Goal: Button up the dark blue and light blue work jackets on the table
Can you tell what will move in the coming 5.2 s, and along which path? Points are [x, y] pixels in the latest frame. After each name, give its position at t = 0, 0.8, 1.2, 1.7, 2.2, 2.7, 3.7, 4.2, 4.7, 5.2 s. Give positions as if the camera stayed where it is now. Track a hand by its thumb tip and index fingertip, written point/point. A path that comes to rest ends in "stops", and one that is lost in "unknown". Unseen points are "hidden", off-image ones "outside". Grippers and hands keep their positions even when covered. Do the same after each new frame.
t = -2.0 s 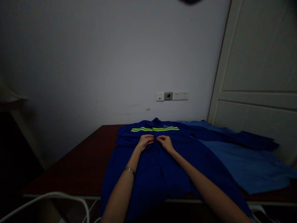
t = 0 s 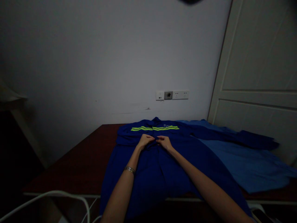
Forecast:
right hand: [156, 141]/[156, 138] [158, 137]/[158, 135] [159, 137]/[158, 134] [158, 137]/[161, 132] [159, 136]/[159, 132] [157, 139]/[159, 138] stops

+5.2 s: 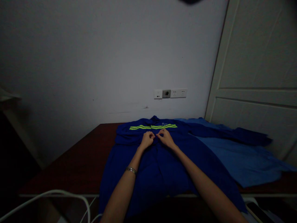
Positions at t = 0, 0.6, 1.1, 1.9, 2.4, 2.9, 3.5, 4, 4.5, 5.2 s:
dark blue work jacket with reflective stripes: [158, 156] [158, 156] [158, 155] [158, 155] [158, 155] [157, 155] [154, 146] [157, 146] [157, 149] [157, 149]
right hand: [157, 134]/[158, 136] [156, 136]/[158, 135] [158, 133]/[158, 133] [159, 138]/[158, 139] [159, 138]/[158, 139] [158, 141]/[156, 142] [229, 127]/[229, 128] unknown

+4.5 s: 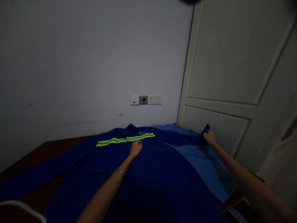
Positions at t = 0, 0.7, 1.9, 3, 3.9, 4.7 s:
left hand: [140, 144]/[143, 144] [133, 141]/[135, 140] [141, 152]/[140, 153] [145, 151]/[143, 152] [145, 152]/[142, 157] [148, 155]/[144, 157]
right hand: [204, 133]/[203, 131] [152, 168]/[145, 164] [146, 153]/[145, 151] [147, 154]/[147, 150] [153, 148]/[152, 147] [151, 152]/[147, 152]

